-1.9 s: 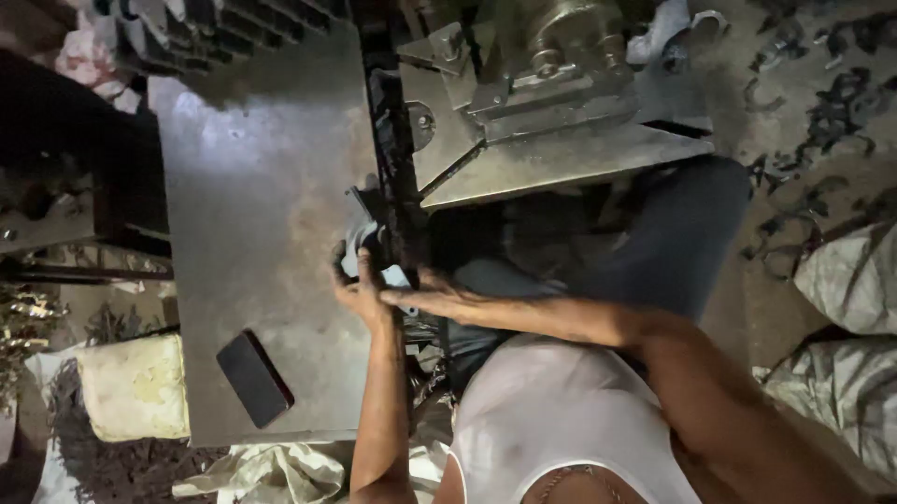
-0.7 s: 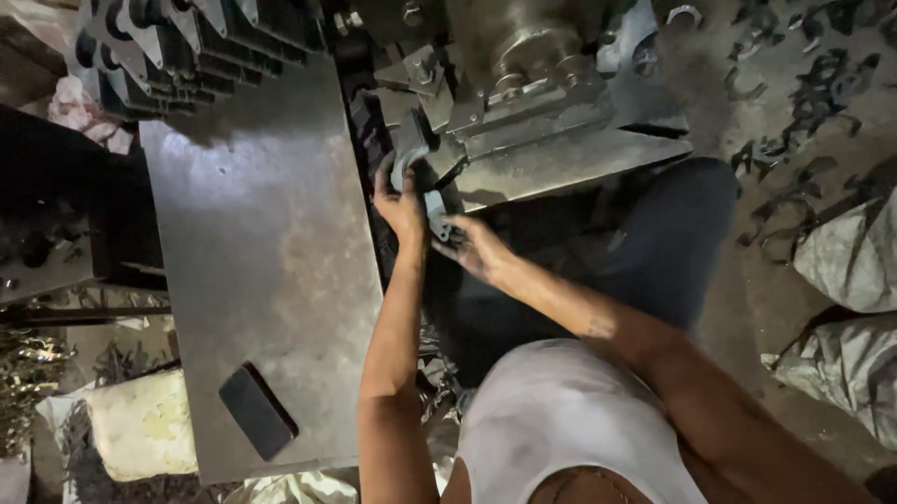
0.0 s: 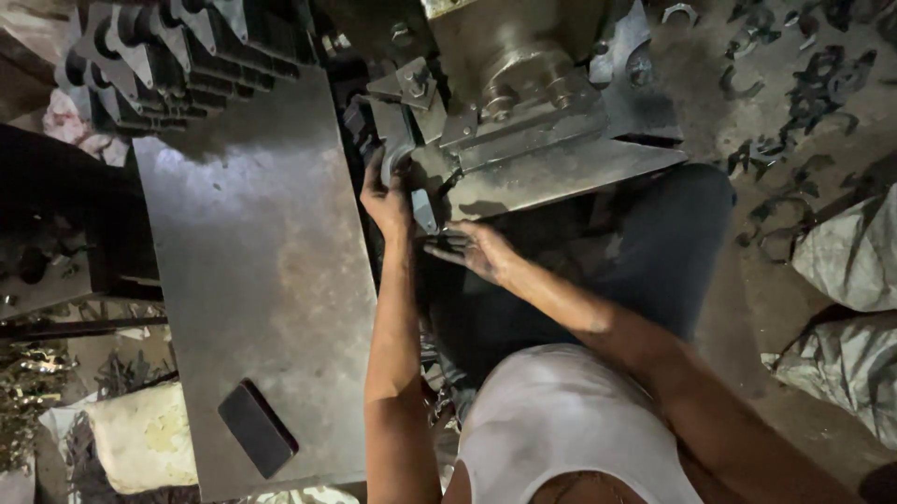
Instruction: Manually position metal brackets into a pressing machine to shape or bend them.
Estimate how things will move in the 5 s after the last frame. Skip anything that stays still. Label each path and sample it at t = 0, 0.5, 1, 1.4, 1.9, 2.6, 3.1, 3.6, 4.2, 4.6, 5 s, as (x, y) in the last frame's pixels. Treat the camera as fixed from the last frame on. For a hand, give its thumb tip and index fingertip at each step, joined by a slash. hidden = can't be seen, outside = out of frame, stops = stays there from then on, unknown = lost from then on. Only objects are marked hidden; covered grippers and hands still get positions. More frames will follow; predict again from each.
stack of metal brackets: (395, 161) (392, 157) (387, 161) (365, 171) stops
curved metal bracket: hidden hidden hidden (377, 156) (469, 173) (467, 142) (491, 142) (476, 133) (523, 113) (527, 110) (521, 89)
left hand: (400, 167)/(387, 144) (395, 173)/(381, 149) (390, 168)/(383, 147) (383, 169)/(369, 182) (447, 162)/(423, 149) (473, 168)/(477, 172) (472, 172)/(471, 170) (459, 143)/(461, 127) (476, 158)/(480, 154) (481, 164)/(483, 155) (485, 170)/(484, 160)
right hand: (454, 224)/(442, 227) (473, 230)/(459, 232) (478, 233)/(464, 235) (501, 223)/(488, 222) (512, 200)/(499, 221) (499, 159)/(499, 179) (523, 139)/(527, 163) (532, 142)/(513, 140) (503, 165)/(493, 145) (501, 155)/(494, 146) (480, 115)/(503, 93)

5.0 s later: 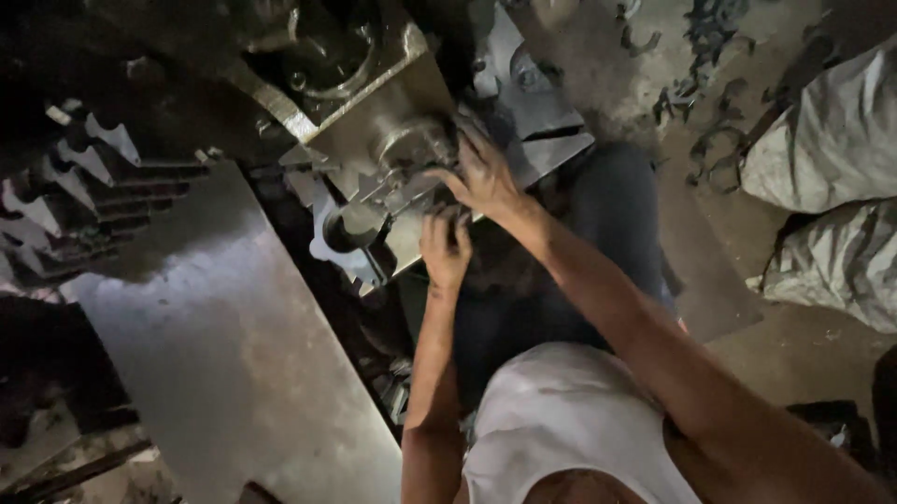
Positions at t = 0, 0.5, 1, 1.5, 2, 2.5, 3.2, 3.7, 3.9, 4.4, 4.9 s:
curved metal bracket: (468, 133) (465, 130) (452, 160) (446, 156) (445, 157) (444, 171) hidden hidden hidden hidden hidden
curved metal bracket: hidden hidden hidden hidden hidden hidden (394, 255) (410, 233) (408, 238) (406, 229) (409, 215)
left hand: (458, 219)/(453, 210) (454, 176)/(454, 141) (430, 191)/(421, 199) (422, 212)/(415, 206) (423, 208)/(415, 202) (387, 230)/(352, 216) (377, 252)/(356, 240) (413, 245)/(427, 256) (415, 258)/(423, 260) (419, 254)/(388, 244) (414, 218)/(418, 222)
right hand: (435, 170)/(451, 142) (493, 193)/(496, 178) (482, 195)/(496, 161) (483, 168)/(479, 157) (490, 167)/(478, 149) (471, 175)/(483, 145) (531, 212)/(537, 214) (445, 244)/(450, 258) (447, 244)/(456, 260) (461, 233)/(453, 246) (473, 230)/(466, 235)

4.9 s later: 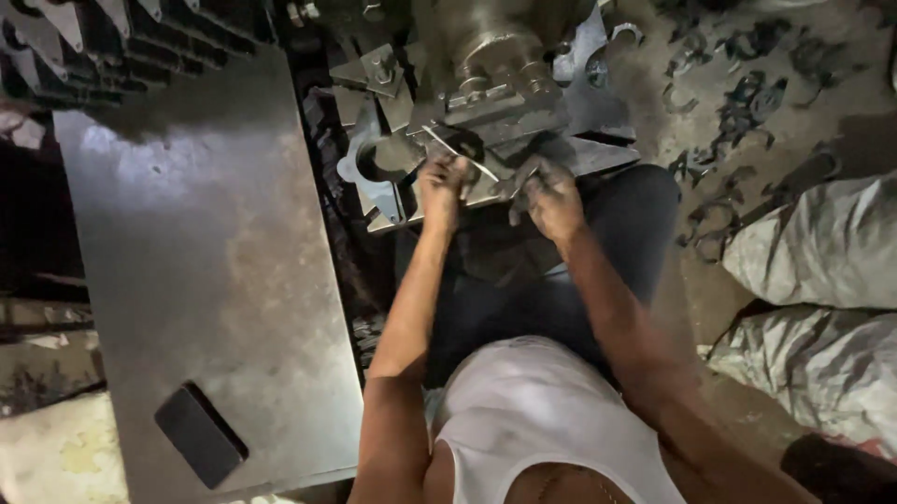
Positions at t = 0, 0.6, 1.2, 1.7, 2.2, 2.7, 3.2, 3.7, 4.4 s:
curved metal bracket: (457, 153) (529, 124) (536, 113) (493, 110) (495, 117) (504, 121) (495, 137) hidden hidden
curved metal bracket: hidden hidden hidden hidden hidden hidden (365, 149) (434, 199) (438, 177)
left hand: (461, 156)/(462, 162) (485, 179)/(485, 174) (489, 194)/(500, 168) (480, 151)/(460, 133) (466, 161)/(460, 156) (470, 160)/(462, 157) (345, 173)/(341, 177) (425, 186)/(414, 183) (432, 196)/(439, 202)
right hand: (529, 177)/(521, 179) (511, 175)/(506, 158) (523, 142)/(547, 112) (525, 153)/(535, 129) (545, 144)/(534, 124) (543, 146)/(539, 135) (522, 144)/(535, 121) (524, 199)/(509, 213) (471, 193)/(473, 212)

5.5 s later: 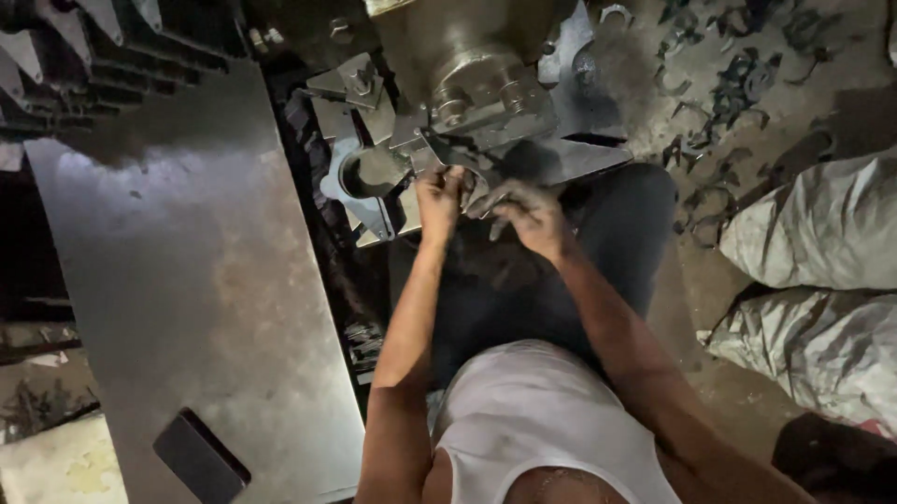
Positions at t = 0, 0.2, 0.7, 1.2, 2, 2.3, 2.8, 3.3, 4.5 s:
curved metal bracket: (451, 157) (513, 141) (520, 129) (515, 122) (473, 121) (484, 130) (489, 137) (572, 126) hidden
curved metal bracket: hidden hidden hidden hidden hidden hidden hidden (349, 158) (433, 166)
left hand: (460, 168)/(464, 174) (471, 181)/(471, 173) (478, 189)/(478, 178) (493, 179)/(507, 154) (452, 172)/(439, 167) (456, 176)/(446, 172) (454, 174)/(433, 166) (331, 181)/(324, 191) (434, 189)/(433, 188)
right hand: (501, 206)/(491, 206) (505, 184)/(487, 182) (503, 183)/(496, 166) (518, 153)/(536, 130) (521, 150)/(513, 131) (527, 151)/(519, 134) (513, 157)/(524, 136) (593, 147)/(601, 121) (471, 160)/(472, 170)

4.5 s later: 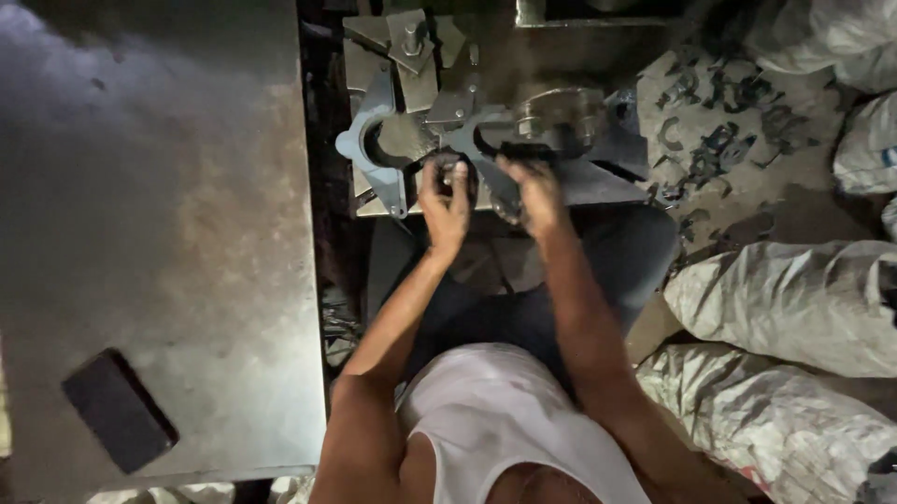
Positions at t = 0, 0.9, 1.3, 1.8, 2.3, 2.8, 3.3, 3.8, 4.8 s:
curved metal bracket: (465, 140) (463, 143) (549, 121) (546, 128) (545, 83) (511, 98) (522, 110) (513, 127) hidden
left hand: (461, 165)/(457, 163) (465, 146)/(461, 148) (482, 161)/(480, 162) (496, 174)/(499, 163) (509, 122)/(520, 101) (467, 145)/(459, 135) (477, 147)/(474, 136) (428, 154)/(393, 110) (465, 148)/(462, 164)
right hand: (507, 146)/(503, 156) (556, 178)/(540, 174) (521, 164)/(514, 151) (526, 158)/(532, 133) (548, 149)/(564, 135) (547, 143)/(551, 122) (559, 151)/(556, 131) (542, 148)/(548, 149) (500, 183)/(494, 196)

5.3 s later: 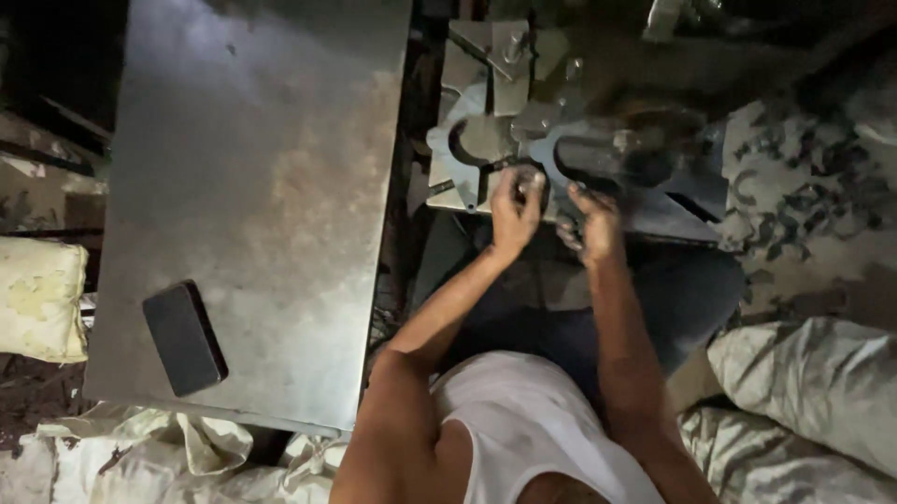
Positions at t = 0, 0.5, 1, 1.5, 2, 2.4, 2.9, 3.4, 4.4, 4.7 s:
curved metal bracket: (547, 148) (567, 125) (570, 146) (613, 148) (646, 144) (625, 128) (591, 137) (601, 139) (668, 179) hidden
curved metal bracket: hidden hidden hidden hidden hidden hidden hidden hidden (438, 132) (523, 174)
left hand: (537, 173)/(534, 173) (554, 157)/(568, 125) (559, 164)/(556, 165) (564, 179)/(569, 171) (564, 191)/(561, 182) (586, 147)/(608, 123) (551, 167)/(540, 138) (543, 161)/(547, 159) (413, 122)/(395, 107) (506, 173)/(490, 155)
right hand: (574, 181)/(571, 197) (608, 179)/(588, 178) (585, 202)/(572, 201) (571, 189)/(573, 173) (610, 161)/(659, 133) (605, 173)/(625, 162) (604, 173)/(624, 153) (615, 170)/(625, 155) (689, 195)/(664, 199) (544, 219)/(531, 223)

